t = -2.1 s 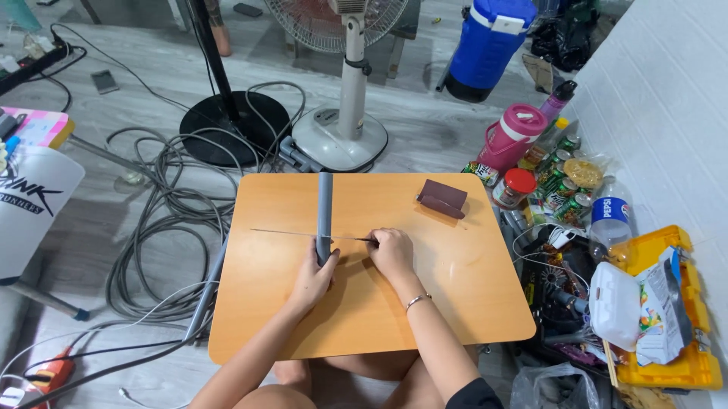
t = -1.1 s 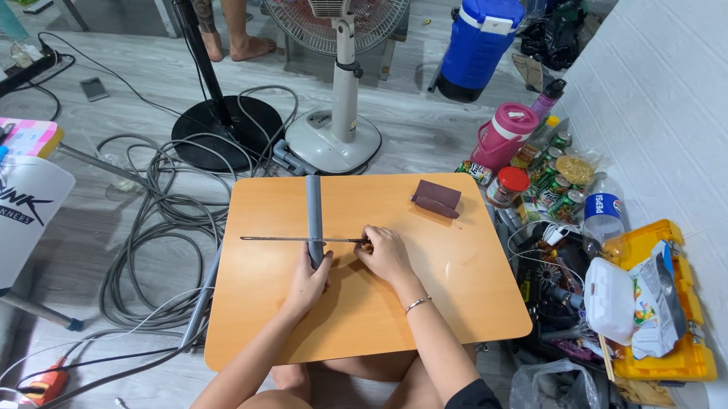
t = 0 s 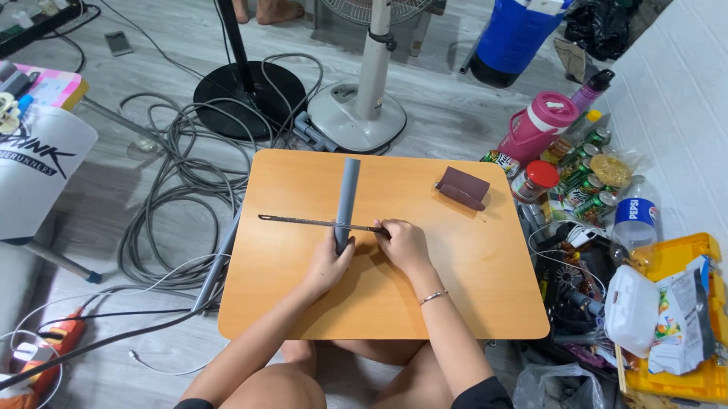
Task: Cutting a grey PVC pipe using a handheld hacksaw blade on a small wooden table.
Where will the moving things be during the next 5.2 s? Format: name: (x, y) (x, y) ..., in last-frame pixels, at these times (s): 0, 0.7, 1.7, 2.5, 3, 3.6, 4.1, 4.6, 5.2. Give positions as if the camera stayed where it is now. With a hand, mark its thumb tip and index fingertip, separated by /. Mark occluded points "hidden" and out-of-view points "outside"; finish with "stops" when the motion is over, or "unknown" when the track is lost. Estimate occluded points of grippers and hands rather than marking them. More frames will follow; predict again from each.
grey PVC pipe: (346, 206) (330, 203) (328, 200) (339, 203) (337, 203) (314, 200) (347, 206) stops
black hacksaw blade: (322, 223) (340, 226) (348, 222) (342, 226) (321, 222) stops
left hand: (353, 241)/(346, 236) (342, 238)/(334, 223) (344, 238)/(336, 235) (346, 245)/(338, 235) (345, 244)/(338, 237) (327, 233)/(326, 230) (350, 249)/(344, 242) stops
right hand: (372, 224)/(387, 239) (389, 219)/(401, 240) (387, 218)/(402, 240) (380, 222)/(392, 236) (363, 232)/(374, 244) (368, 230)/(384, 245) (363, 234)/(380, 246) stops

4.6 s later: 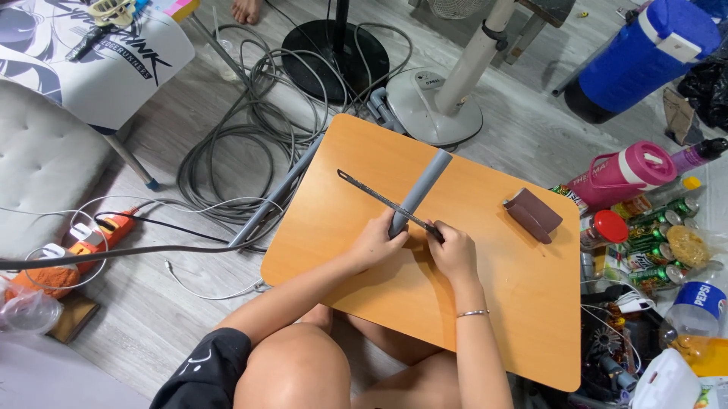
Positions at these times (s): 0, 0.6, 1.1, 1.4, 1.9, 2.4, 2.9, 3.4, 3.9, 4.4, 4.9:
grey PVC pipe: (419, 193) (419, 193) (418, 194) (419, 199) (402, 189) (420, 200) stops
black hacksaw blade: (390, 203) (389, 203) (387, 205) (381, 207) (384, 212) (389, 220) (382, 211) stops
right hand: (425, 229)/(438, 244) (426, 228)/(437, 243) (427, 225)/(437, 242) (426, 223)/(433, 240) (441, 218)/(443, 240) (440, 218)/(440, 244) (426, 217)/(424, 240) (422, 219)/(426, 247) (422, 221)/(426, 238) (429, 221)/(431, 247) (434, 220)/(434, 242)

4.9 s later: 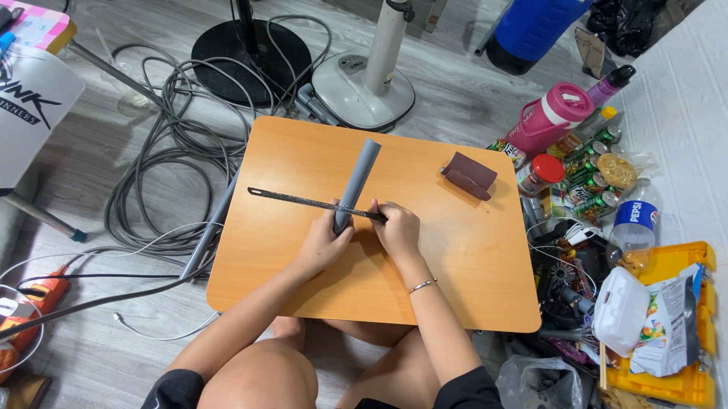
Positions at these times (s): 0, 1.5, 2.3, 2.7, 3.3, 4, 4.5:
grey PVC pipe: (356, 186) (351, 180) (336, 181) (330, 178) (358, 190) (352, 186) (352, 187)
black hacksaw blade: (315, 203) (314, 198) (320, 202) (322, 200) (310, 210) (300, 206) (304, 209)
left hand: (352, 229)/(348, 215) (349, 224)/(347, 213) (337, 215)/(335, 207) (336, 215)/(334, 211) (350, 232)/(347, 216) stops

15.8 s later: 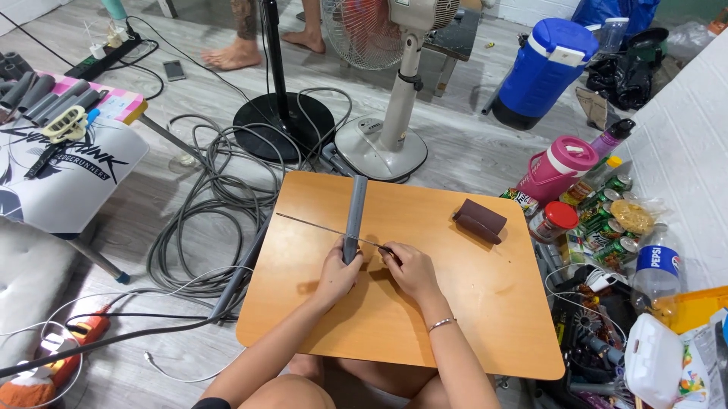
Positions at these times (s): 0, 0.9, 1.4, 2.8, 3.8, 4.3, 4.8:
black hacksaw blade: (333, 231) (339, 237) (343, 239) (355, 243) (343, 240) stops
right hand: (381, 252)/(382, 253) (386, 252)/(396, 255) (387, 255)/(400, 261) (403, 243)/(409, 259) (388, 251)/(396, 265) (382, 259)/(393, 261) (384, 261)/(394, 264)

